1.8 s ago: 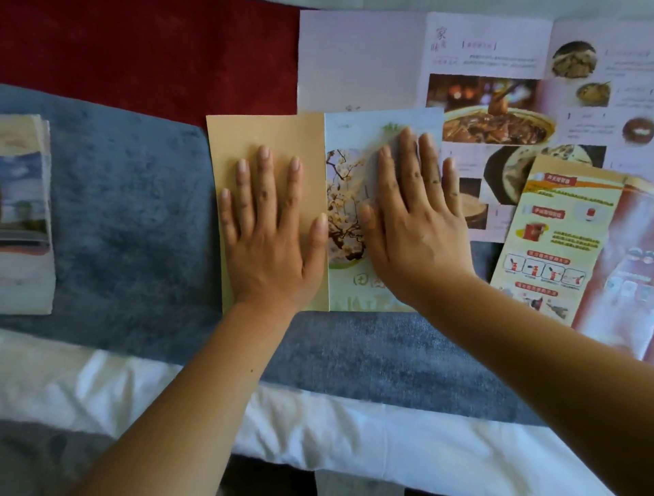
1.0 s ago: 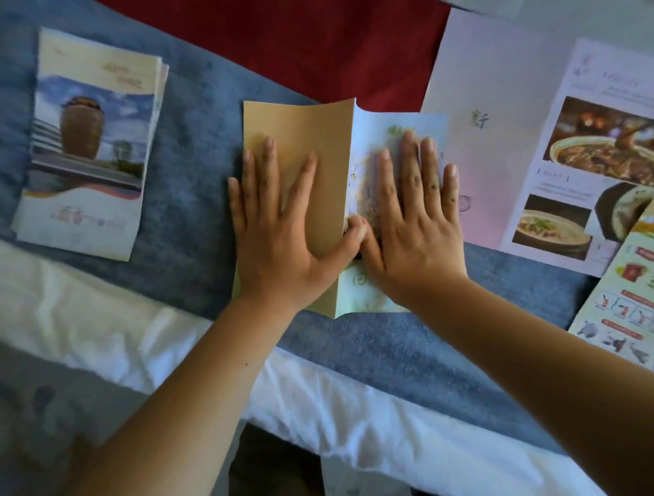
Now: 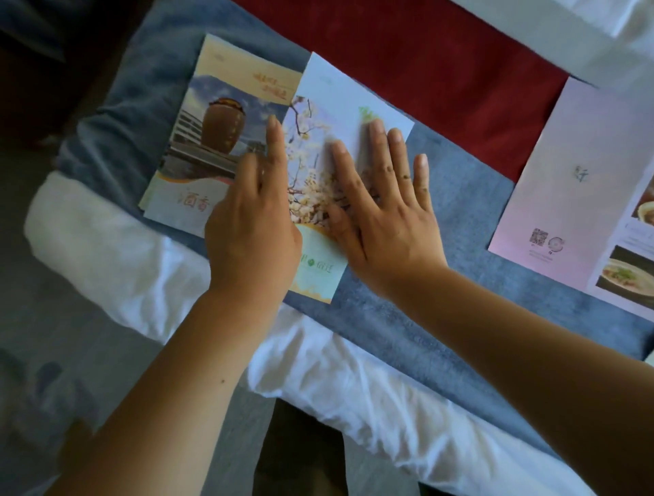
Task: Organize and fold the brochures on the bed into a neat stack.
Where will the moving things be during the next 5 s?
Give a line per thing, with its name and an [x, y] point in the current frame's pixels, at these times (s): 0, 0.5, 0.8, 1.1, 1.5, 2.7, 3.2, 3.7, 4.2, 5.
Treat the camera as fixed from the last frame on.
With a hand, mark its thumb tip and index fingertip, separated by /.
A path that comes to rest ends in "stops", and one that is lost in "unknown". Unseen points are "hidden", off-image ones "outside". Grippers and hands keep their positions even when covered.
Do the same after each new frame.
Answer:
pale blue blossom brochure: [329, 182] [314, 186] [316, 180] [280, 141] [235, 133] [240, 147] [219, 150] stops
red fire safety brochure: outside outside outside outside outside outside outside outside [632, 364] [614, 362]
left hand: [273, 208]/[263, 124] [332, 254]/[294, 177] [339, 265]/[298, 181] [291, 230]/[261, 145] [248, 220]/[216, 135] [247, 199]/[221, 150] [294, 207]/[298, 144] [622, 356]/[640, 305] outside [626, 286]/[651, 247]
right hand: [338, 202]/[347, 141] [334, 205]/[333, 160] [333, 203]/[333, 158] [294, 174]/[295, 125] [248, 156]/[250, 108] [245, 148]/[234, 103] [323, 146]/[318, 91] outside outside outside

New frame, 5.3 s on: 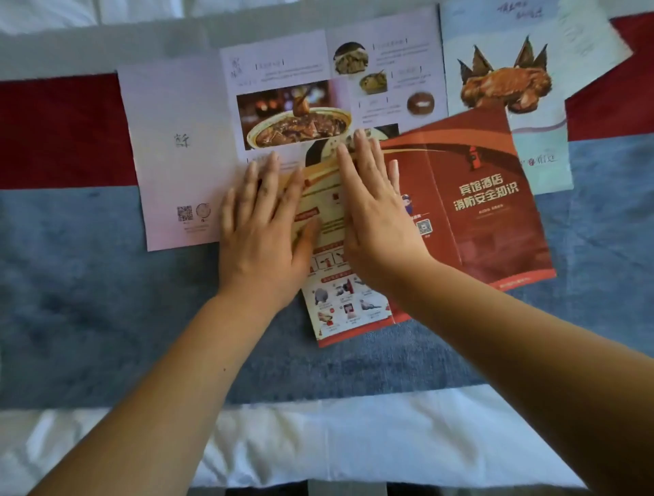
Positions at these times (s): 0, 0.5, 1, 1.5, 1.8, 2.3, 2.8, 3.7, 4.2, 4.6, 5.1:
red fire safety brochure: [411, 223] [323, 232] [284, 233] [275, 241] [188, 239] [108, 239] [112, 233] [284, 273] [271, 266] [258, 256] [266, 237]
left hand: [312, 213]/[294, 162] [226, 224]/[200, 178] [254, 243]/[207, 198] [218, 241]/[225, 217] [137, 242]/[133, 210] [86, 246]/[42, 203] [126, 264]/[96, 224] [321, 302]/[258, 213] [317, 307]/[249, 223] [301, 293]/[239, 213] [289, 279]/[230, 211]
right hand: [353, 208]/[344, 143] [326, 238]/[339, 185] [292, 243]/[315, 191] [272, 258]/[272, 207] [222, 264]/[218, 210] [162, 261]/[162, 214] [170, 252]/[170, 204] [332, 294]/[322, 257] [316, 285]/[308, 224] [301, 279]/[302, 206] [316, 245]/[322, 184]

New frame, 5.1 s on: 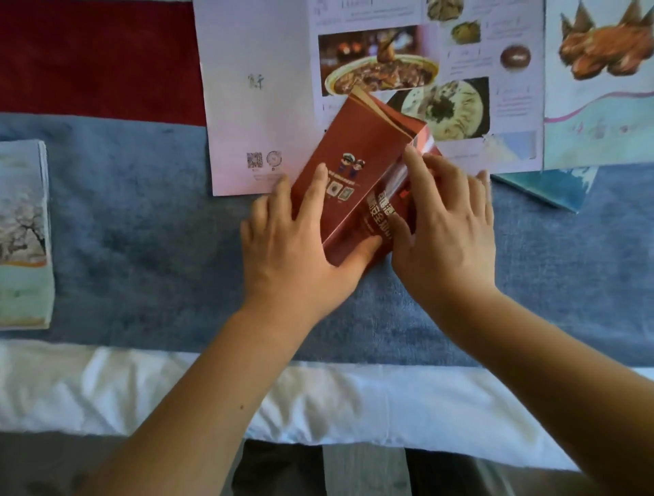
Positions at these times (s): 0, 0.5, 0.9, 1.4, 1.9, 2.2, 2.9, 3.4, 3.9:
red fire safety brochure: [366, 189] [377, 183] [360, 183] [358, 189] [285, 176] [290, 173] [268, 182] [109, 183] outside
left hand: [376, 238]/[316, 163] [332, 223]/[346, 176] [342, 235]/[276, 150] [359, 244]/[319, 181] [260, 229]/[206, 172] [309, 239]/[295, 182] [318, 254]/[247, 192] [128, 276]/[81, 215] [8, 310]/outside
right hand: [397, 209]/[417, 144] [368, 203]/[368, 136] [378, 209]/[404, 151] [384, 224]/[423, 163] [318, 210]/[316, 152] [354, 211]/[369, 153] [306, 214]/[300, 154] [133, 230]/[102, 180] [3, 249]/outside

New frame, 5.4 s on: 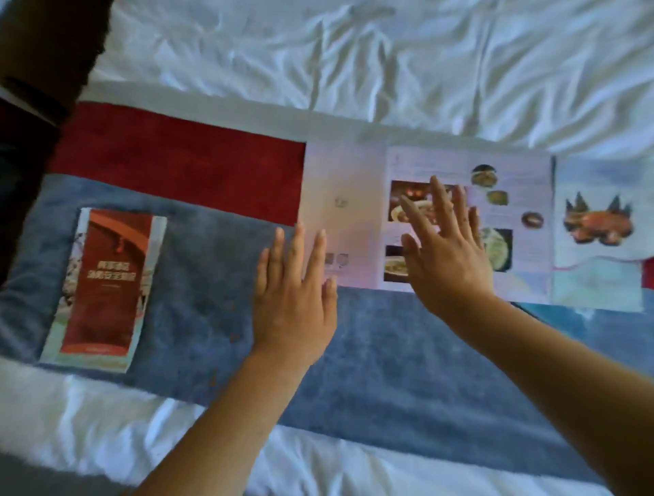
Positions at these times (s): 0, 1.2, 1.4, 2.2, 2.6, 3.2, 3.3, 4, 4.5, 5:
lilac food brochure with crab cover: [470, 223] [359, 285] [362, 288] [387, 296] [391, 279] [388, 275] [388, 275] [404, 268] [404, 268] [421, 267]
left hand: [329, 277]/[315, 232] [359, 383]/[340, 324] [355, 383]/[334, 325] [360, 397]/[324, 347] [353, 356]/[311, 306] [331, 339]/[282, 286] [331, 340]/[284, 286] [354, 342]/[292, 289] [386, 340]/[348, 282] [495, 356]/[445, 284]
right hand: [408, 234]/[405, 194] [430, 352]/[455, 310] [453, 350]/[473, 308] [419, 286]/[451, 254] [420, 301]/[443, 263] [406, 317]/[434, 274] [401, 320]/[426, 275] [360, 329]/[365, 285] [447, 336]/[469, 281] [498, 322]/[519, 279]

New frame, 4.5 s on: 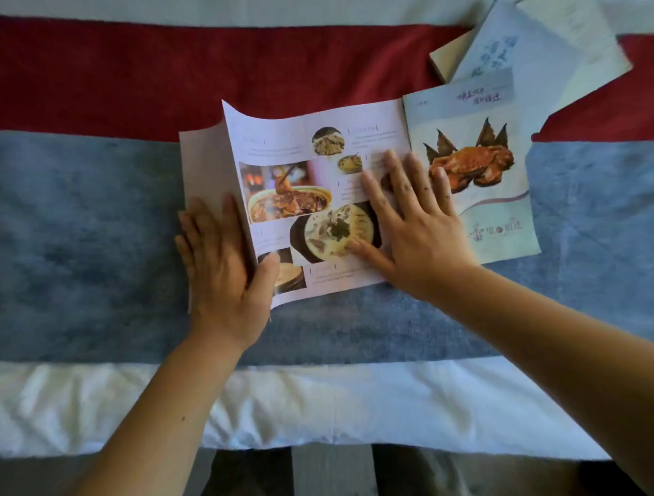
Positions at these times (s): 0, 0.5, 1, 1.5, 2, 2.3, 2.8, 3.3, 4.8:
lilac food brochure with crab cover: [353, 194] [407, 187] [428, 188] [400, 186] [320, 205] [312, 204] [316, 202] [382, 192] [281, 191]
left hand: [270, 249]/[222, 193] [391, 241]/[331, 172] [436, 224]/[376, 170] [352, 216]/[319, 169] [310, 231]/[282, 186] [301, 231]/[277, 185] [300, 229]/[280, 184] [330, 229]/[277, 182] [220, 236]/[143, 182]
right hand: [351, 236]/[370, 168] [407, 209]/[426, 155] [434, 224]/[459, 166] [417, 229]/[454, 166] [331, 249]/[353, 183] [319, 248]/[342, 182] [330, 239]/[331, 207] [419, 219]/[456, 155] [226, 193]/[228, 143]

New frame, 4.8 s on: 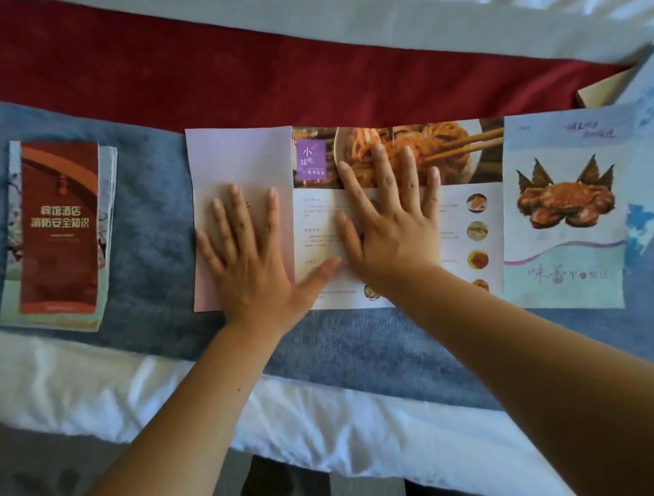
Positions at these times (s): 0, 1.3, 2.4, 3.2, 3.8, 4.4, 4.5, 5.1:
lilac food brochure with crab cover: [401, 217] [533, 223] [373, 217] [216, 214] [214, 213] [101, 211] [49, 224] [62, 225]
left hand: [335, 255]/[263, 191] [517, 260]/[485, 180] [360, 251]/[321, 199] [191, 243]/[144, 178] [265, 278]/[188, 215] [148, 293]/[101, 214] [97, 298]/[50, 226] [83, 289]/[58, 247]
right hand: [342, 211]/[350, 160] [575, 244]/[605, 195] [402, 234]/[419, 183] [234, 241]/[242, 187] [215, 204]/[202, 165] [101, 213]/[96, 169] [52, 220]/[51, 176] [60, 229]/[47, 188]

